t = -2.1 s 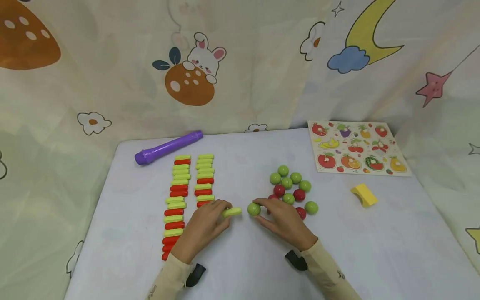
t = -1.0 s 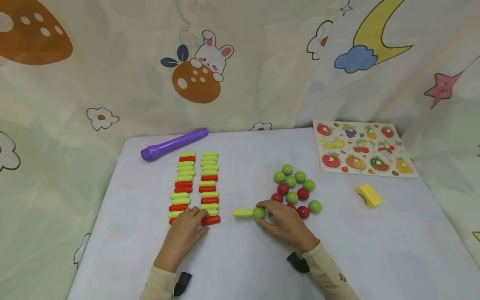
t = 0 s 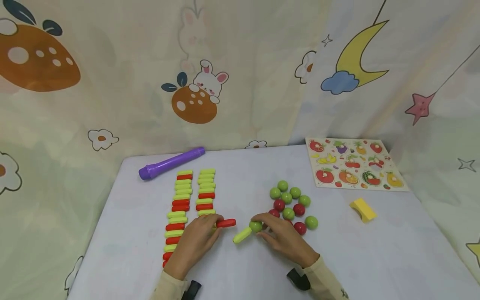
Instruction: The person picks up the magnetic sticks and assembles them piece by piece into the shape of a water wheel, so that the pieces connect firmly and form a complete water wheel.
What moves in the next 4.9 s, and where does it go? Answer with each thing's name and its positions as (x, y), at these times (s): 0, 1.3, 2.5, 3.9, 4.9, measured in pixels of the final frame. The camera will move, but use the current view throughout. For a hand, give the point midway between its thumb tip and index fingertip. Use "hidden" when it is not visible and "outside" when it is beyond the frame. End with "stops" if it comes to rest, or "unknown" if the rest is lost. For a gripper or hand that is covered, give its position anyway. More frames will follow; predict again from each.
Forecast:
green magnetic ball: (256, 225) (249, 237) (246, 234) (239, 236) (242, 235)
yellow-green magnetic stick: (242, 235) (240, 254) (256, 245) (249, 225) (238, 221)
red magnetic stick: (226, 223) (234, 238) (243, 251) (252, 239) (252, 224)
yellow-green magnetic stick: hidden (208, 233) (232, 238) (246, 253) (255, 239)
yellow-green magnetic stick: (206, 213) (206, 213) (208, 227) (232, 253) (250, 254)
red magnetic stick: (207, 217) (207, 217) (207, 217) (221, 234) (233, 250)
yellow-green magnetic stick: (205, 208) (205, 208) (205, 208) (205, 208) (219, 229)
left hand: (224, 229) (206, 236) (206, 233) (222, 238) (218, 232)
right hand: (256, 232) (246, 239) (255, 245) (255, 243) (259, 242)

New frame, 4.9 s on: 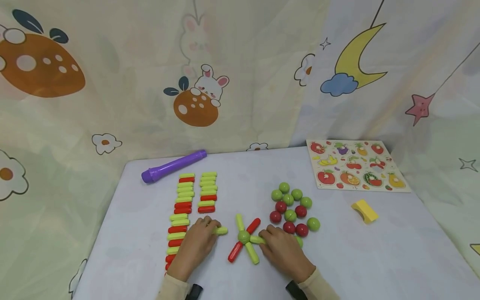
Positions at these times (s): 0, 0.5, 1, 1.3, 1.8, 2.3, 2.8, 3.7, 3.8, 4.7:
green magnetic ball: (244, 237) (243, 237) hidden hidden hidden hidden hidden (237, 232) (237, 229) hidden
yellow-green magnetic stick: (240, 223) (237, 223) (235, 218) (233, 218) (231, 217) (219, 221) (217, 228) hidden hidden hidden
red magnetic stick: (253, 226) (250, 224) (252, 222) (253, 217) (251, 217) (236, 211) (235, 213) (232, 215) (229, 214) (222, 231)
yellow-green magnetic stick: (257, 240) (258, 237) (259, 237) (262, 237) (261, 234) (251, 222) (249, 221) (247, 221) (244, 218) hidden
yellow-green magnetic stick: (252, 253) (253, 251) (256, 253) (257, 255) (257, 253) (254, 235) (254, 234) (252, 232) (251, 227) (251, 220)
red magnetic stick: (235, 252) (237, 253) hidden hidden hidden (241, 256) (244, 256) (244, 249) (246, 246) (260, 236)
yellow-green magnetic stick: (221, 231) (228, 238) (224, 239) (222, 239) hidden hidden hidden hidden hidden (252, 258)
red magnetic ball: (289, 227) (284, 228) (280, 229) (272, 233) (272, 232) (260, 214) (256, 213) (255, 211) (252, 205) (233, 207)
green magnetic ball: (299, 242) hidden hidden hidden hidden (280, 239) (267, 233) (267, 232) (265, 224) (255, 209)
red magnetic ball: (301, 230) (301, 230) (301, 230) (301, 230) (301, 230) (301, 230) (301, 230) (292, 233) (286, 236) (273, 236)
left hand: (220, 234) (231, 242) (255, 242) (259, 239) (259, 241) (253, 238) (253, 235) (245, 246) (246, 242) (255, 239)
right hand: (261, 244) (269, 236) (281, 233) (274, 237) (288, 237) (281, 243) (267, 237) (293, 237) (287, 239) (274, 240)

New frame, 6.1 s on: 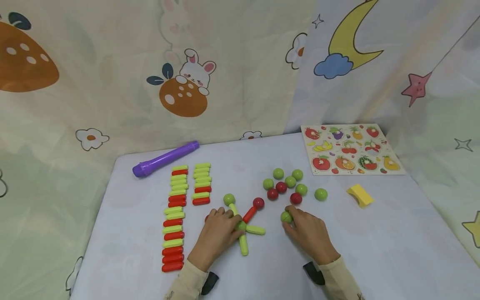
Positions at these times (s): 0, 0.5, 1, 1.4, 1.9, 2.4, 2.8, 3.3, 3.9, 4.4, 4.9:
yellow-green magnetic stick: (244, 244) (250, 249) (253, 248) (251, 245) (256, 240) (258, 230) (257, 221) (258, 220) (257, 223) (254, 215) (243, 210)
red magnetic stick: hidden hidden hidden (236, 247) (242, 248) (251, 244) (256, 239) (257, 239) (254, 238) (257, 230) (254, 222)
yellow-green magnetic stick: hidden hidden hidden hidden hidden (235, 248) (240, 249) (240, 250) (241, 245) (248, 243) (254, 239)
yellow-green magnetic stick: (234, 210) (232, 211) (230, 211) hidden hidden hidden hidden hidden hidden hidden (239, 248)
red magnetic stick: (250, 214) (250, 212) (252, 211) (250, 214) (242, 213) (236, 214) hidden hidden hidden hidden hidden
yellow-green magnetic stick: (256, 230) (258, 229) (262, 227) (259, 227) (254, 220) (249, 214) (248, 213) (246, 211) (244, 209) (238, 208) (230, 211)
red magnetic ball: (208, 218) (210, 231) (213, 232) (217, 240) (222, 250) (228, 261) (239, 262) (239, 261) (238, 262) (254, 260) (266, 247)
green magnetic ball: (229, 200) (224, 205) (225, 206) (225, 206) (215, 216) (213, 224) (212, 230) (210, 239) (217, 248) (223, 256) (237, 265)
red magnetic ball: (258, 203) (254, 202) (255, 201) (255, 202) (241, 200) (228, 202) (218, 207) (218, 207) (219, 206) (211, 218) (209, 230)
green magnetic ball: (286, 217) (279, 222) (274, 223) (274, 223) (264, 210) (254, 201) (243, 197) (243, 197) (245, 197) (234, 198) (217, 208)
red magnetic ball: (295, 198) (295, 198) (295, 198) (295, 199) (295, 207) (288, 215) (275, 219) (273, 218) (271, 218) (264, 206) (245, 199)
left hand: (245, 230) (254, 231) (258, 229) (248, 230) (243, 233) (247, 231) (253, 223) (256, 223) (248, 229) (247, 229) (249, 226)
right hand: (287, 221) (281, 226) (275, 227) (293, 208) (297, 210) (287, 219) (274, 223) (272, 221) (277, 218) (308, 200) (321, 198)

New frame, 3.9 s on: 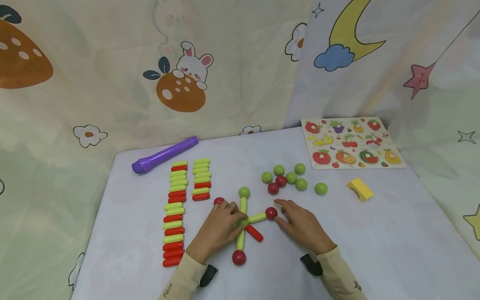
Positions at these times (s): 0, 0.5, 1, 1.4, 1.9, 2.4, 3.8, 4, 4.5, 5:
yellow-green magnetic stick: (257, 218) (254, 211) (243, 206) (244, 203) (247, 202) (244, 208) stops
red magnetic stick: (254, 233) (257, 226) (254, 218) (257, 217) (260, 217) (256, 220) stops
yellow-green magnetic stick: (241, 240) (248, 238) (254, 234) stops
yellow-green magnetic stick: (244, 205) (237, 204) (229, 207) (223, 209) (227, 207) (230, 213) stops
red magnetic stick: (201, 197) (201, 197) (201, 197) (201, 197) (201, 197) (206, 196) (236, 199) stops
yellow-green magnetic stick: (201, 191) (201, 191) (201, 191) (201, 191) (201, 191) (201, 191) (201, 191) (201, 191) (202, 191) (208, 206)
red magnetic ball: (239, 257) (254, 256) (266, 243) stops
green magnetic ball: (217, 243) (223, 251) (237, 260) stops
red magnetic ball: (219, 202) (210, 214) (209, 226) (208, 237) stops
green magnetic ball: (245, 193) (234, 194) (217, 204) stops
red magnetic ball: (271, 213) (264, 202) (245, 195) stops
green magnetic ball: (321, 189) (321, 189) (319, 189) (301, 205) (272, 213) (271, 214) hidden hidden (270, 217) (270, 217)
left hand: (248, 225) (247, 225) (249, 222) (256, 221) (261, 220) (213, 201) (235, 202) (223, 196) (200, 196) (207, 214)
right hand: (277, 214) (308, 195) (321, 193) (301, 207) (271, 217) (271, 216) (252, 205) (251, 202) (261, 201) (268, 200)

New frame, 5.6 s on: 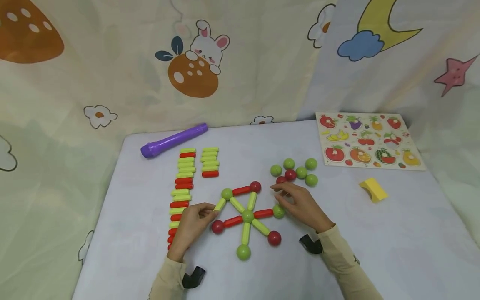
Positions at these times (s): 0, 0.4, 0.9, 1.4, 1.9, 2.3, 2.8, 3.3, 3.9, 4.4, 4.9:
yellow-green magnetic stick: (252, 201) (252, 201) (252, 201) (254, 199) (260, 200) (260, 215) (262, 216) (263, 219) (263, 226) (261, 232) (260, 231)
red magnetic stick: (263, 213) (263, 213) (263, 213) (263, 213) (262, 218) (256, 232) (256, 232) (254, 235) (250, 237) (245, 239) (244, 238)
yellow-green magnetic stick: (261, 227) (261, 227) (261, 227) (260, 225) (253, 226) (244, 234) (242, 232) (241, 234) (238, 233) (233, 230) (233, 229)
yellow-green magnetic stick: (246, 233) (246, 233) (246, 233) (244, 230) (238, 222) (232, 223) (232, 216) (232, 217) (233, 214) stops
red magnetic stick: (233, 221) (233, 221) (233, 221) (232, 216) (234, 204) (237, 205) (239, 203) (240, 204) (245, 204) stops
yellow-green magnetic stick: (237, 205) (237, 205) (237, 205) (238, 201) (246, 195) (252, 203) (255, 202) (256, 205) (260, 209) (262, 214) (259, 216)
red magnetic stick: (241, 191) (241, 191) (241, 191) (244, 187) (258, 186) (267, 200) (268, 200) (270, 203) (273, 209) (276, 223) (275, 226)
yellow-green magnetic stick: (220, 205) (219, 206) (220, 207) (223, 203) (232, 190) (242, 191) (246, 190) (249, 192) (256, 195) (262, 198) (259, 197)
red magnetic stick: (210, 174) (210, 174) (210, 174) (210, 174) (210, 174) (210, 174) (210, 174) (212, 176) (217, 186) (230, 193) (235, 194)
red magnetic ball: (275, 238) (275, 238) (275, 238) (273, 238) (258, 243) (240, 253) (236, 250) (233, 250) (227, 247) (220, 240) (219, 239)
green magnetic ball: (243, 252) (243, 252) (243, 252) (241, 247) (226, 234) (217, 229) (220, 216) (217, 215) (219, 210) (224, 208) (224, 206)
red magnetic ball: (217, 227) (217, 227) (218, 225) (217, 218) (220, 199) (228, 194) (232, 190) (234, 191) (241, 190) (248, 190) (249, 190)
green magnetic ball: (227, 194) (227, 194) (227, 194) (229, 190) (244, 180) (257, 189) (261, 189) (264, 192) (271, 199) (275, 208) hidden
red magnetic ball: (255, 187) (255, 187) (255, 187) (258, 185) (272, 191) (278, 209) (277, 213) (278, 222) (279, 232) (276, 242) (275, 242)
green magnetic ball: (278, 212) (278, 212) (278, 212) (277, 213) (277, 228) (266, 248) (263, 248) (261, 252) (252, 257) (242, 258) (240, 257)
left hand: (218, 213) (215, 211) (221, 223) (222, 218) (221, 202) (228, 207) (228, 221) (210, 183) (216, 193) (228, 199) (235, 200)
right hand: (276, 195) (274, 196) (270, 200) (270, 201) (272, 223) (264, 229) (272, 217) (273, 220) (272, 224) (271, 232) (266, 209)

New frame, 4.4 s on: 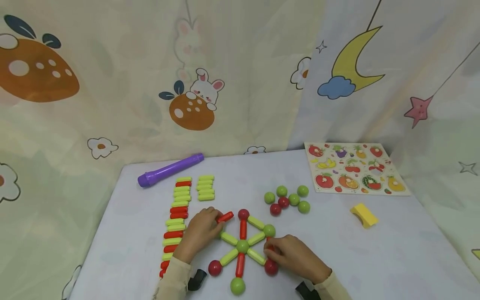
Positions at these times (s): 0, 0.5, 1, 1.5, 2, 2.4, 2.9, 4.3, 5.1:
yellow-green magnetic stick: (257, 257) (256, 256) (256, 256) (256, 256) (256, 256) (255, 265) (256, 267) (231, 256) (233, 260)
red magnetic stick: (240, 265) (239, 265) (239, 265) (239, 265) (239, 265) (237, 269) hidden (227, 239) (225, 243)
yellow-green magnetic stick: (229, 257) (229, 256) (229, 256) (229, 256) (229, 256) (229, 257) (234, 254) (234, 230) (232, 231)
yellow-green magnetic stick: (229, 238) (230, 237) (230, 237) (230, 237) (230, 237) (234, 238) (237, 238) (246, 231) (247, 232)
red magnetic stick: (243, 229) (243, 229) (243, 229) (243, 229) (243, 229) (249, 234) (252, 236) (256, 243) (257, 244)
yellow-green magnetic stick: (257, 238) (254, 240) (254, 240) (254, 240) (254, 240) (259, 248) (262, 251) (247, 258) (249, 260)
red magnetic stick: (271, 247) (269, 250) (269, 250) (269, 250) (269, 250) (271, 262) (273, 265) (236, 274) (241, 277)
yellow-green magnetic stick: (257, 223) (254, 221) (254, 221) (254, 221) (254, 221) hidden hidden (263, 260) (266, 260)
red magnetic stick: (225, 217) (230, 219) (232, 220) (231, 220) (231, 220) (238, 223) (243, 224) hidden hidden
yellow-green magnetic stick: (206, 197) (206, 197) (206, 197) (208, 197) (218, 209) (211, 228) (247, 275) (239, 216) (236, 218)
red magnetic ball: (215, 268) (214, 266) (214, 266) (214, 266) (214, 266) (213, 263) (213, 257) (228, 215) (225, 217)
green magnetic ball: (220, 233) (219, 231) (218, 229) (218, 227) (218, 227) (224, 226) (228, 225) hidden (249, 216)
red magnetic ball: (243, 214) (244, 214) (244, 214) (244, 214) (244, 214) (252, 219) hidden (271, 245) (272, 245)
green magnetic ball: (269, 231) hidden hidden hidden hidden hidden (277, 250) (254, 276) (259, 278)
red magnetic ball: (271, 267) (270, 268) (270, 268) (270, 268) (270, 268) (268, 282) (269, 285) (219, 271) (224, 277)
green magnetic ball: (238, 286) (236, 285) (236, 285) (236, 285) (236, 285) (230, 288) hidden hidden (211, 244)
left hand: (224, 224) (230, 225) (228, 222) (209, 204) (218, 214) (212, 235) (247, 282) (237, 217) (227, 219)
right hand: (266, 257) (260, 232) (249, 225) unknown

